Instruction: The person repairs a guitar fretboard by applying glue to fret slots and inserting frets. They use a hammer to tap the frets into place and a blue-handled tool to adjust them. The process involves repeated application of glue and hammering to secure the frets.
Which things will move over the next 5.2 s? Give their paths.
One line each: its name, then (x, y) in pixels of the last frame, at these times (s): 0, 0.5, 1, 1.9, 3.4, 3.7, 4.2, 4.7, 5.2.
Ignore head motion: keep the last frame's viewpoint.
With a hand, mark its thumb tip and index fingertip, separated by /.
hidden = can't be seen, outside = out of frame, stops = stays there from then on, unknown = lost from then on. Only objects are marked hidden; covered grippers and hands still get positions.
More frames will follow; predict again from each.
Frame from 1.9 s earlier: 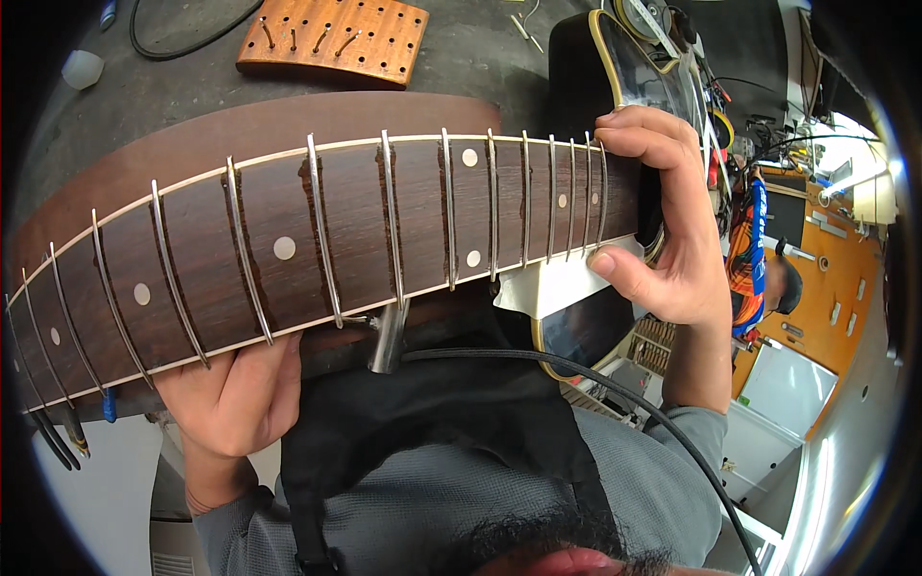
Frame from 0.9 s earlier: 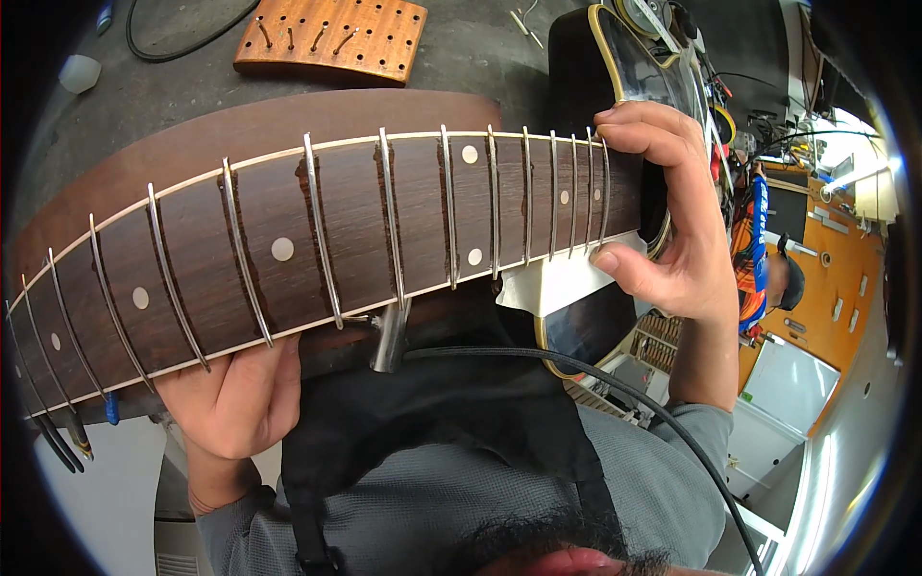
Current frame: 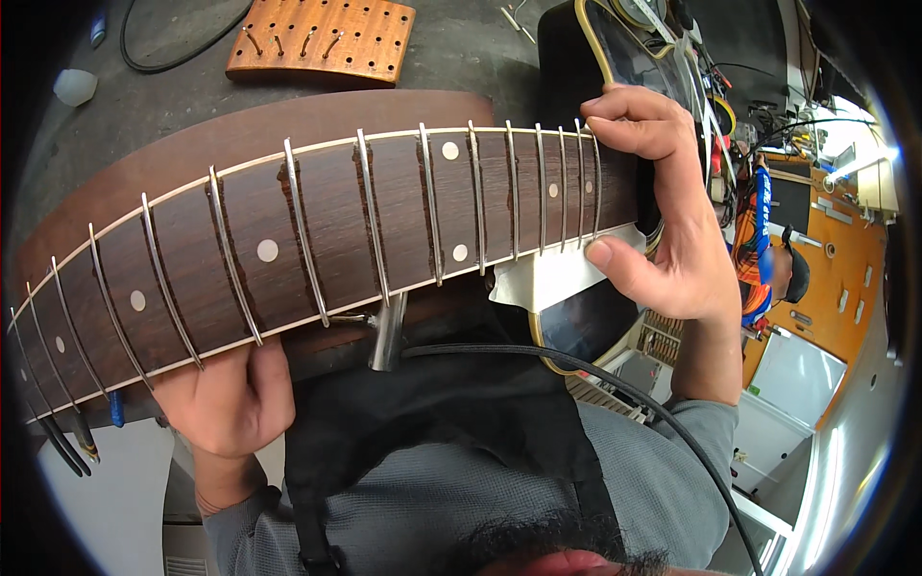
small blue-handled hammer: (115, 406) (115, 406) (115, 406) (115, 406) (115, 406) (113, 382) (113, 355) (113, 364) (115, 371)
curved metal fret wire: (598, 184) (592, 172) (581, 167) hidden (760, 286) (647, 188) (602, 187) stops
left hand: (245, 335)/(249, 299) (260, 330)/(257, 281) (421, 373)/(519, 331) (536, 238)/(601, 206) (773, 288)/(761, 176) (198, 560)/outside (110, 352)/(92, 339) (109, 353)/(94, 343) (113, 357)/(94, 350)
right hand: (596, 258)/(600, 128) (589, 229)/(585, 107) (579, 215)/(585, 113) (573, 221)/(604, 125) (654, 291)/(800, 195) (625, 229)/(658, 125) (611, 230)/(615, 128) (618, 240)/(613, 122) (618, 234)/(608, 127)

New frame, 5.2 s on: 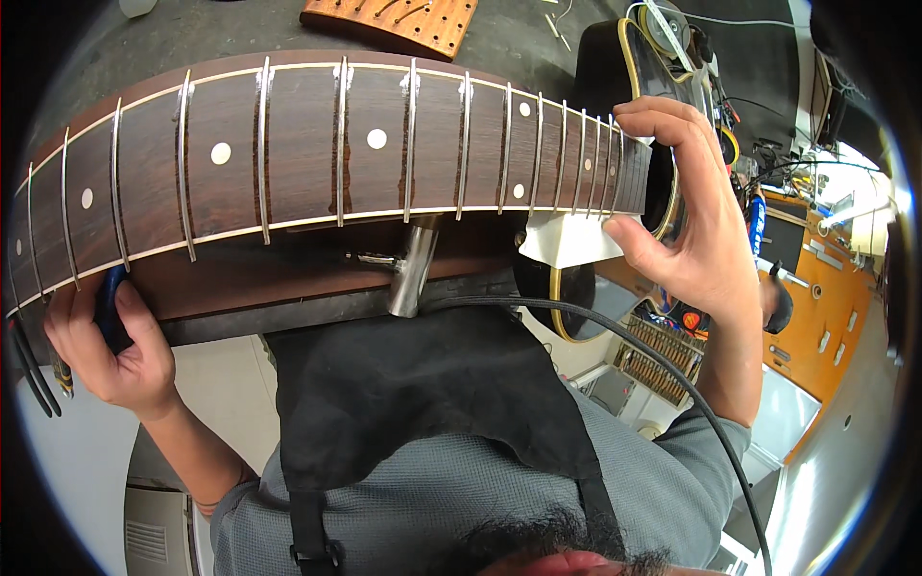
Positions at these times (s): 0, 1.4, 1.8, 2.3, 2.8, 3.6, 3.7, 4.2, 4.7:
small blue-handled hammer: (109, 295) (106, 301) hidden (592, 198) (588, 197) (641, 151) (674, 165) (747, 176) hidden
curved metal fret wire: (621, 170) (622, 170) (631, 178) (645, 172) (648, 187) stops
right hand: (627, 220)/(631, 126) (609, 221)/(625, 120) (614, 207)/(628, 125) (598, 194)/(630, 125) (600, 205)/(639, 129) (598, 205)/(626, 129) (595, 206)/(620, 130) (594, 204)/(618, 123) (589, 199)/(618, 118)

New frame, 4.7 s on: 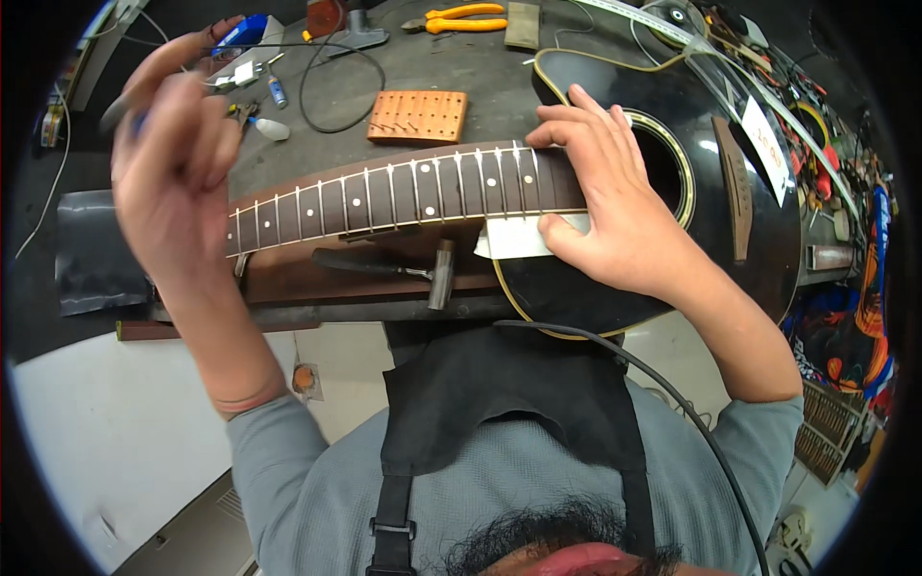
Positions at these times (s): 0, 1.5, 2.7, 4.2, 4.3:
small blue-handled hammer: (135, 122) (502, 210) (472, 158) (489, 139) (479, 130)
left hand: (178, 93)/(202, 46) (461, 232)/(503, 185) (454, 182)/(471, 145) (459, 163)/(476, 129) (459, 160)/(475, 124)
right hand: (559, 212)/(548, 139) (552, 228)/(550, 138) stops

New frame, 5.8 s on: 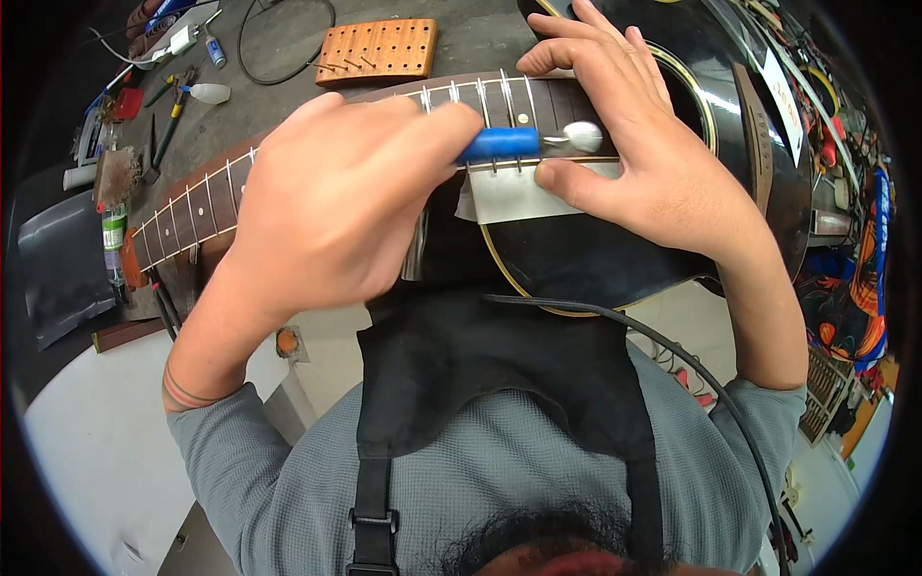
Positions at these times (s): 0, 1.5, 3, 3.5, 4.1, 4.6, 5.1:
small blue-handled hammer: (493, 144) (478, 130) (465, 93) (475, 114) (480, 145) (476, 133) (447, 85)
left hand: (413, 165)/(461, 115) (413, 160)/(458, 113) (410, 118)/(429, 80) (416, 147)/(448, 100) (422, 165)/(460, 122) (422, 157)/(455, 110) (414, 134)/(423, 89)

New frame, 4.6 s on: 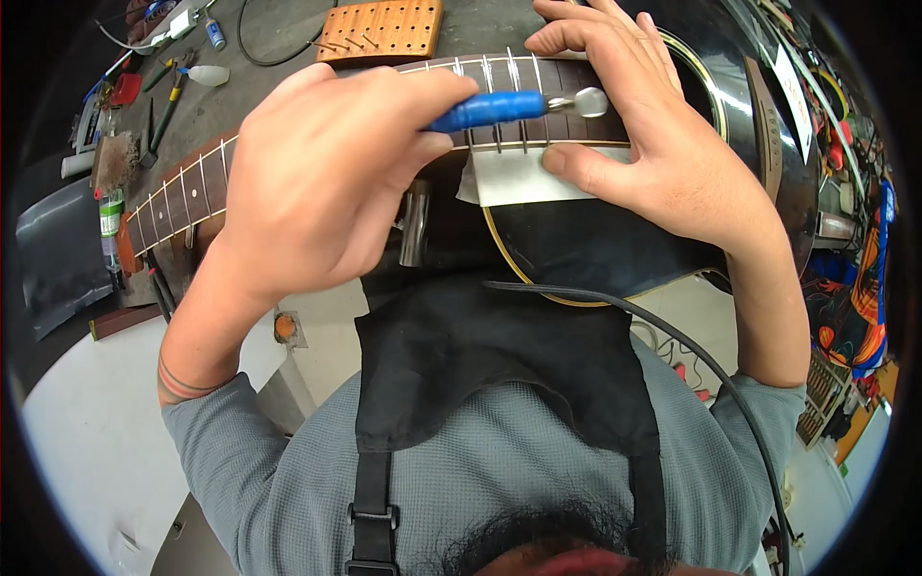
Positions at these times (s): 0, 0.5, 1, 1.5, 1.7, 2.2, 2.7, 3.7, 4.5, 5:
small blue-handled hammer: (483, 111) (453, 60) (483, 78) (483, 93) (505, 85) (471, 72) (472, 47) outside (161, 270) (152, 320)
left hand: (425, 135)/(462, 86) (417, 110)/(429, 63) (424, 124)/(438, 75) (422, 126)/(437, 79) (438, 117)/(444, 87) (426, 114)/(427, 45) (437, 98)/(420, 50) (283, 84)/(259, 50) unknown
right hand: (557, 169)/(551, 47) (550, 167)/(552, 45) (554, 170)/(552, 50) (563, 153)/(542, 42) (576, 153)/(555, 38) (573, 151)/(560, 38) (573, 154)/(562, 34) (577, 154)/(563, 14) (630, 97)/(637, 80) (623, 99)/(621, 61)

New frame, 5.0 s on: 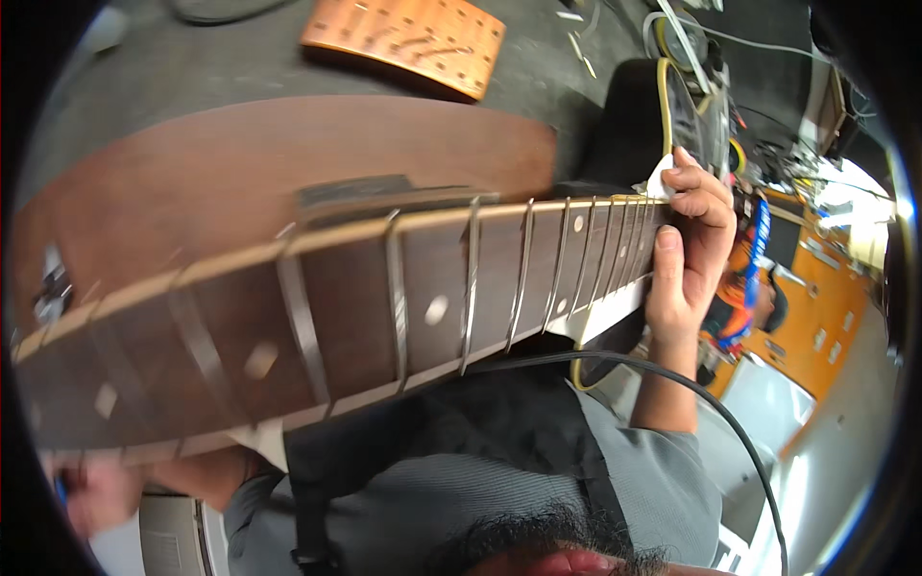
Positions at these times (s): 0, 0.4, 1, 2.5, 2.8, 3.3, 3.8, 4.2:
small blue-handled hammer: hidden (584, 457) (691, 258) (664, 239) hidden hidden hidden hidden
black-handled steel hammer: (432, 342) (432, 342) (332, 302) (798, 303) (749, 337) (743, 315) (744, 265) (762, 246)
right hand: (664, 228)/(676, 197) (640, 473)/(630, 423) (679, 264)/(683, 250) (641, 257)/(656, 230) (619, 274)/(634, 240) (616, 270)/(630, 229) (618, 269)/(652, 212) (622, 256)/(658, 162)

